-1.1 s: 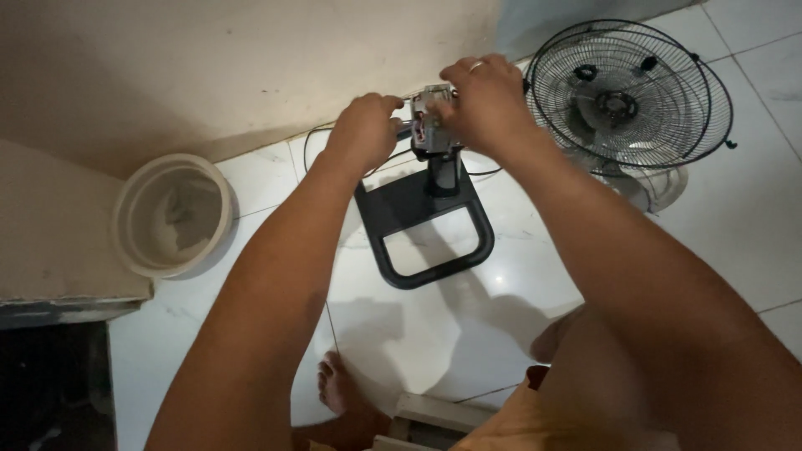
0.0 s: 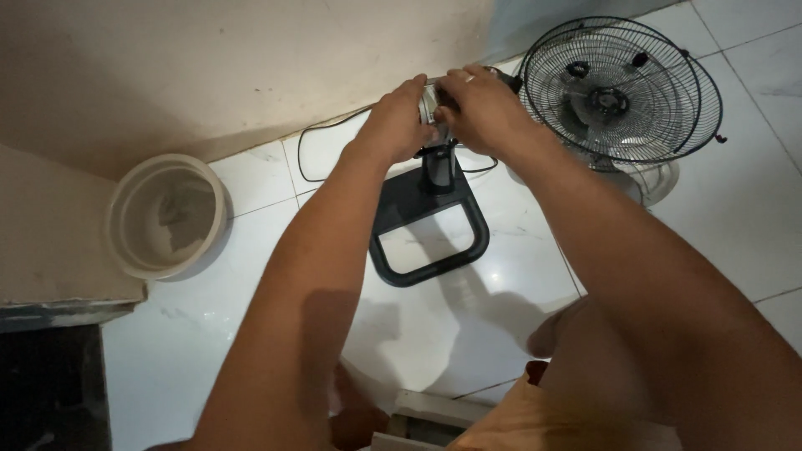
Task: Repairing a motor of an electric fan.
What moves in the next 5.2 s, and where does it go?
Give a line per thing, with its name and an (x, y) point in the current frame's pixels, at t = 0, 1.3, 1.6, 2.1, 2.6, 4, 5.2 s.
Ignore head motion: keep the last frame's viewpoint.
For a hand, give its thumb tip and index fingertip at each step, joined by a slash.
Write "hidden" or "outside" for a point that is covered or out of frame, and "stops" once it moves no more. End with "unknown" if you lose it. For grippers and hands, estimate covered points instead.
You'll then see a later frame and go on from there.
metal fan motor: (436, 115) (429, 132) (441, 118) (436, 121) (441, 116) (400, 108) (436, 87)
small metal screw: hidden (432, 66) (466, 69) (452, 73) hidden hidden hidden
left hand: (431, 138)/(420, 74) (436, 70)/(433, 73) (446, 72)/(440, 80) (443, 73)/(437, 93) (446, 70)/(439, 70) (408, 53)/(406, 49) (413, 87)/(419, 83)
right hand: (440, 111)/(441, 85) (437, 59)/(441, 44) (452, 45)/(453, 38) (455, 64)/(454, 62) (433, 92)/(429, 93) (449, 28)/(451, 21) (429, 129)/(436, 51)

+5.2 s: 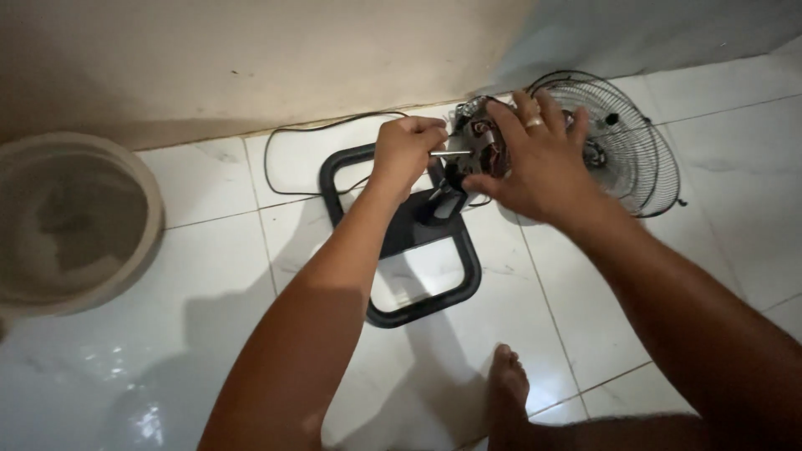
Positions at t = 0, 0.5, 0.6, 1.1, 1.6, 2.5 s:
metal fan motor: (487, 145) (501, 138) stops
left hand: (444, 132)/(446, 127) (460, 135)/(462, 135) (462, 139)/(462, 135) (470, 141)/(469, 142) (476, 140)/(472, 152) (472, 147)/(479, 141)
right hand: (465, 188)/(491, 105) (508, 165)/(509, 134) (504, 167)/(513, 112) (504, 178)/(514, 110) stops

